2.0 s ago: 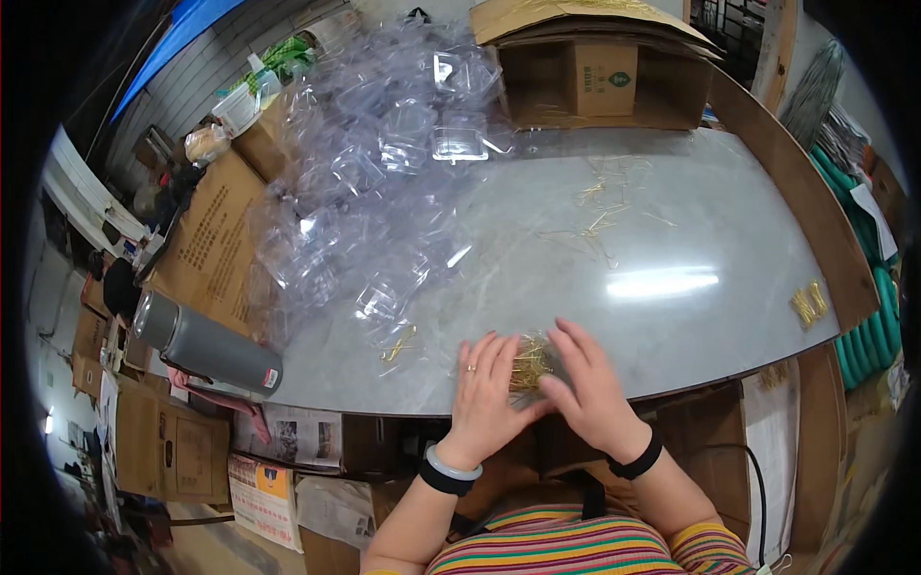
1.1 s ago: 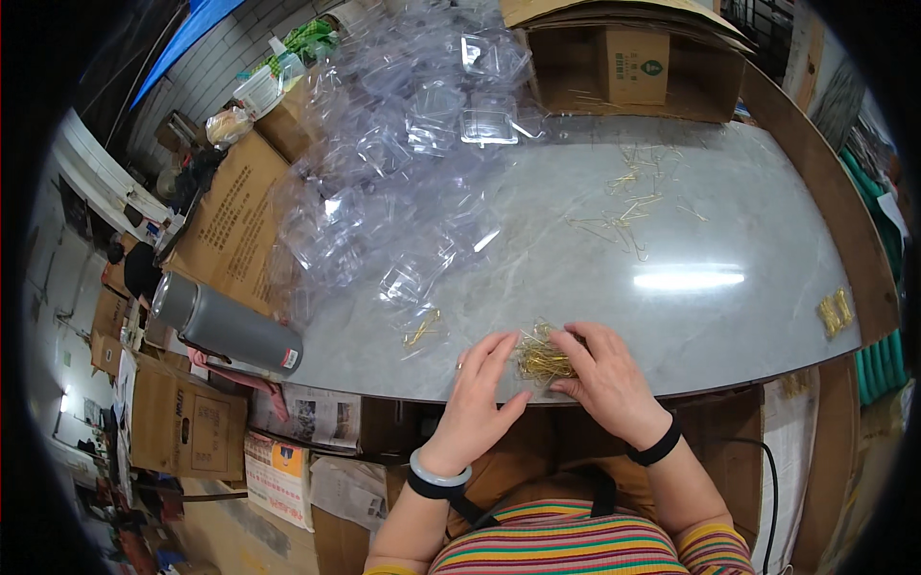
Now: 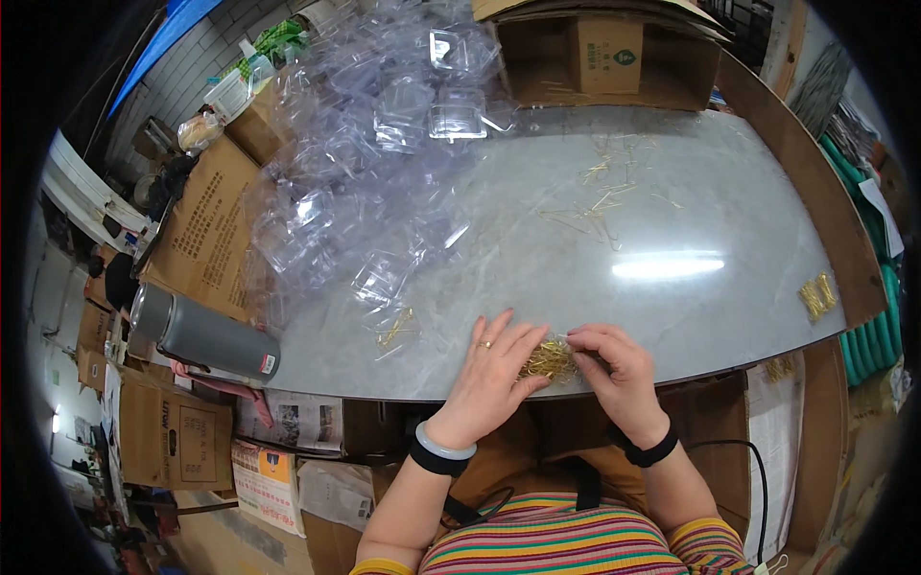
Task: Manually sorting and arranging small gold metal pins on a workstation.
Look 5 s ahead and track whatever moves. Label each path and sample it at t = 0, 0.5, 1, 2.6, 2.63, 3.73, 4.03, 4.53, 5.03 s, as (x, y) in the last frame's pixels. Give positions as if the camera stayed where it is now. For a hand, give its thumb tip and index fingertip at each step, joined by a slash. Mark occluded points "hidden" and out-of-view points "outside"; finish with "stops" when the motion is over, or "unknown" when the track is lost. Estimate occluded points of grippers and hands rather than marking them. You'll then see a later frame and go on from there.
bunch of gold pins: (548, 358) (545, 357) (547, 349) (534, 347) (536, 346) (530, 350) (527, 356) (523, 356) (511, 350)
left hand: (540, 383)/(542, 330) (543, 379)/(539, 333) (541, 370)/(538, 327) (540, 369)/(526, 319) (541, 369)/(526, 320) (534, 371)/(520, 311) (533, 372)/(516, 310) (532, 374)/(519, 307) (513, 399)/(481, 322)
right hand: (576, 365)/(571, 343) (578, 353)/(572, 342) (576, 361)/(579, 347) (587, 341)/(579, 335) (589, 338)/(582, 332) (544, 362)/(544, 323) (525, 373)/(533, 325) (530, 365)/(527, 328) (526, 365)/(526, 330)

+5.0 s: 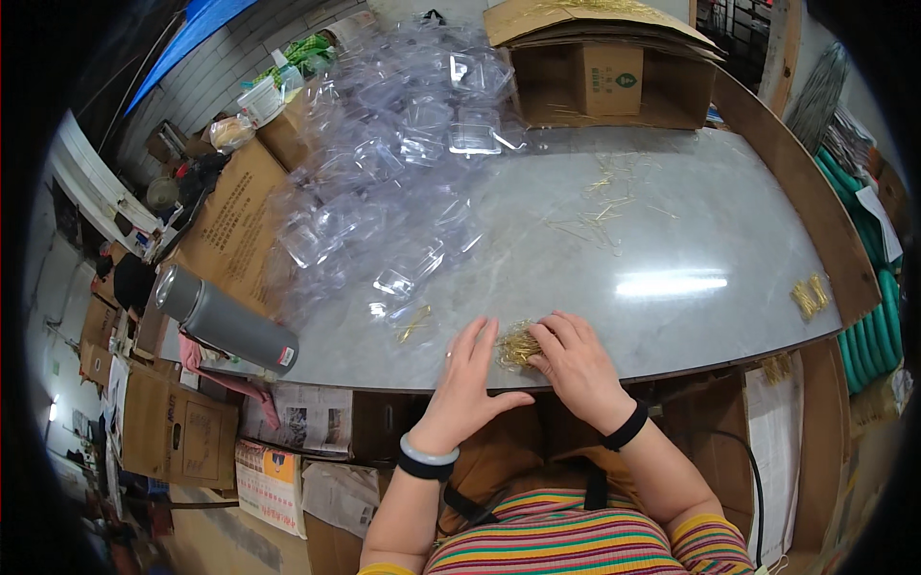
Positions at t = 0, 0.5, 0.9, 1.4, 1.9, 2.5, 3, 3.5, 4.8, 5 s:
bunch of gold pins: (520, 346) (520, 350) (542, 346) (551, 345) (539, 350) (542, 352) (543, 343) (526, 354) (561, 329) (562, 325)
clear plastic clamshell box: hidden hidden hidden hidden hidden hidden hidden hidden (493, 311) (470, 325)
left hand: (521, 393)/(493, 319) (527, 381)/(505, 322) (532, 382)/(523, 309) (545, 371)/(540, 321) (542, 370)/(525, 302) (543, 369)/(536, 307) (537, 367)/(537, 313) (538, 366)/(517, 298) (474, 344)/(490, 328) (453, 343)/(454, 318)
right hand: (533, 361)/(534, 328) (535, 367)/(535, 328) (560, 451)/(550, 439) (573, 451)/(571, 449) (561, 347)/(557, 319) (549, 372)/(541, 325) (545, 364)/(551, 308) (541, 361)/(532, 325) (581, 336)/(576, 309) (584, 335)/(578, 307)

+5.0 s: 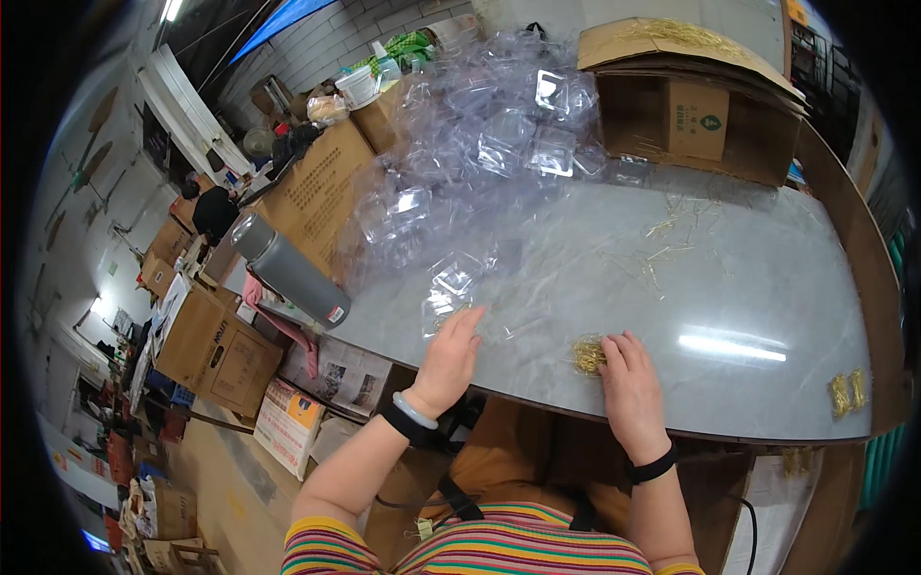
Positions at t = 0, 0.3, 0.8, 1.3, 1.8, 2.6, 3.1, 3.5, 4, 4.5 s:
bunch of gold pins: (589, 355) (590, 354) (591, 358) (588, 358) (589, 358) (595, 360) (595, 364) (580, 368) (533, 431) (549, 389)
clear plastic clamshell box: (504, 331) (506, 348) (517, 347) (509, 352) (519, 354) (571, 330) (532, 450) (547, 453) (538, 441) (546, 398)
left hand: (484, 343)/(491, 321) (501, 341)/(489, 332) (507, 329)/(503, 336) (497, 333)/(483, 317) (513, 328)/(495, 315) (552, 331)/(552, 342) (509, 440)/(509, 436) (534, 430)/(548, 433) (522, 410)/(548, 414) (531, 347)/(562, 367)
right hand: (606, 370)/(608, 342) (608, 369)/(608, 342) (608, 370)/(610, 344) (606, 370)/(607, 346) (609, 371)/(609, 347) (610, 370)/(615, 342) (609, 388)/(610, 354) (593, 390)/(593, 357) (556, 447)/(540, 419) (562, 409)/(557, 387)

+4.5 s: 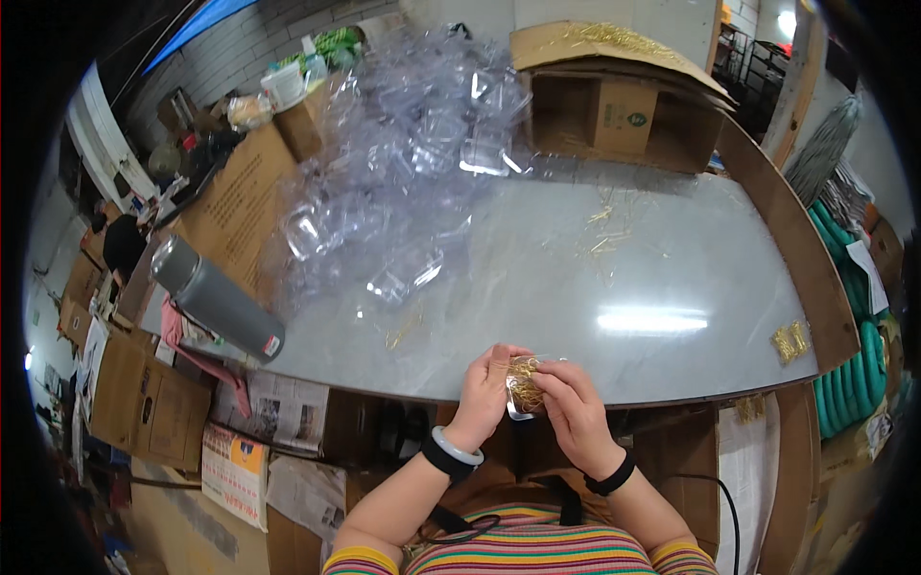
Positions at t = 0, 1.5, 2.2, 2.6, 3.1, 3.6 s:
bunch of gold pins: (524, 385) (558, 375) (550, 374) stops
clear plastic clamshell box: (522, 394) (559, 375) (552, 375) (558, 377) (551, 377) (548, 377)
left hand: (499, 346)/(528, 361) (538, 403)/(550, 354) (543, 400)/(547, 345) stops
right hand: (542, 401)/(535, 381) (589, 364)/(589, 346) (587, 377)/(591, 360) (581, 374)/(586, 360) (572, 383)/(578, 380) (563, 380)/(574, 345)

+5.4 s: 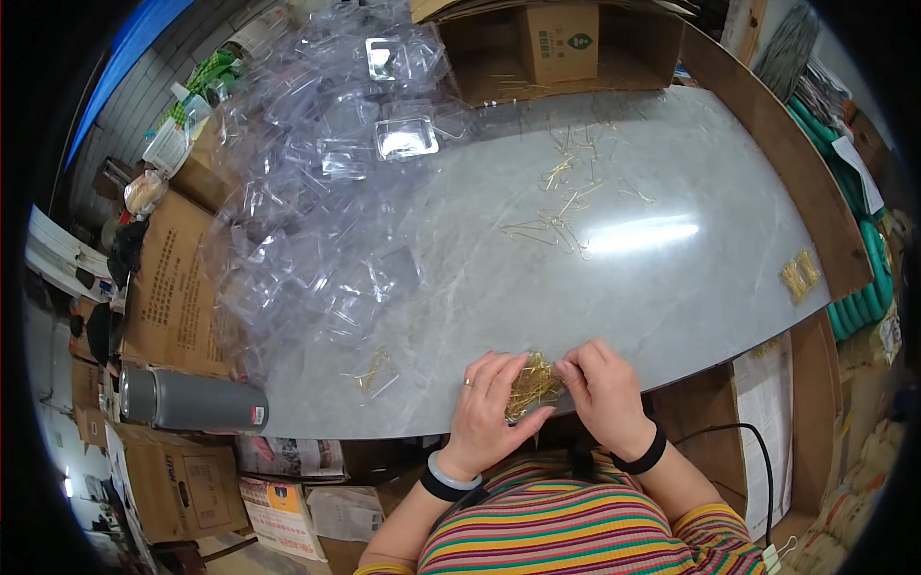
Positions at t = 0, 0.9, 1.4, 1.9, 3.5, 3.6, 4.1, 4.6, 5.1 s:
right hand: (563, 364)/(570, 363) (550, 376)/(554, 368) (549, 396)/(550, 362) (548, 349)/(538, 342) (551, 377)/(549, 358) (562, 369)/(564, 349) (549, 377)/(553, 370) (545, 371)/(547, 362) (547, 379)/(551, 367)

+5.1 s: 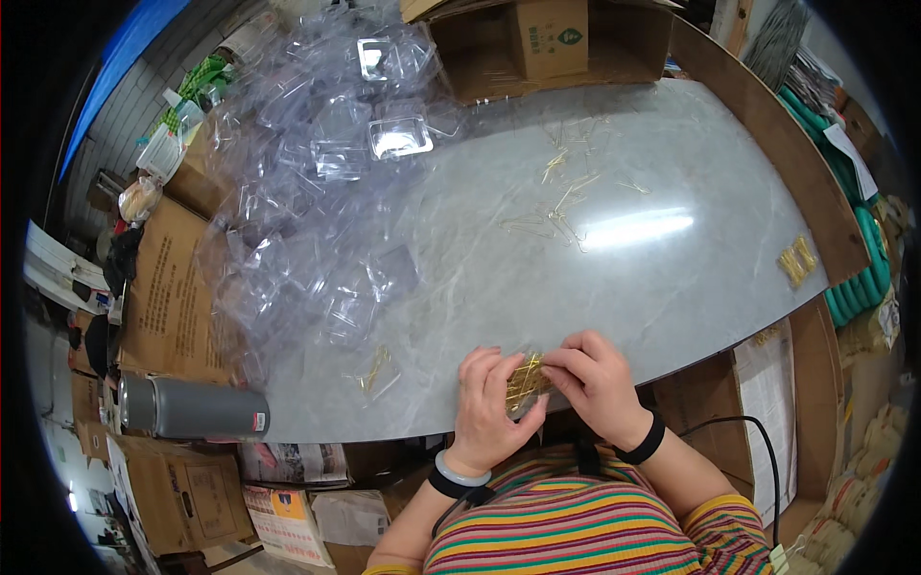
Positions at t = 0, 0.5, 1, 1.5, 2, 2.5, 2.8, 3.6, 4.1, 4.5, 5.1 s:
bunch of gold pins: (525, 381) (530, 373) (530, 372) (530, 372) (532, 375) (531, 378) (536, 376) (569, 345) (548, 362) stops
clear plastic clamshell box: (527, 382) (531, 379) (530, 376) (531, 374) (534, 375) (532, 378) (537, 376) (569, 347) (548, 364) stops
right hand: (550, 372)/(554, 360) (555, 401)/(553, 388) (567, 382)/(561, 370) (543, 396)/(542, 378) (554, 401)/(537, 383) (555, 383)/(544, 356) (564, 364)/(559, 327) (583, 374)/(592, 356) (576, 348)/(575, 335) (566, 348)/(560, 340) (562, 343)/(563, 332)

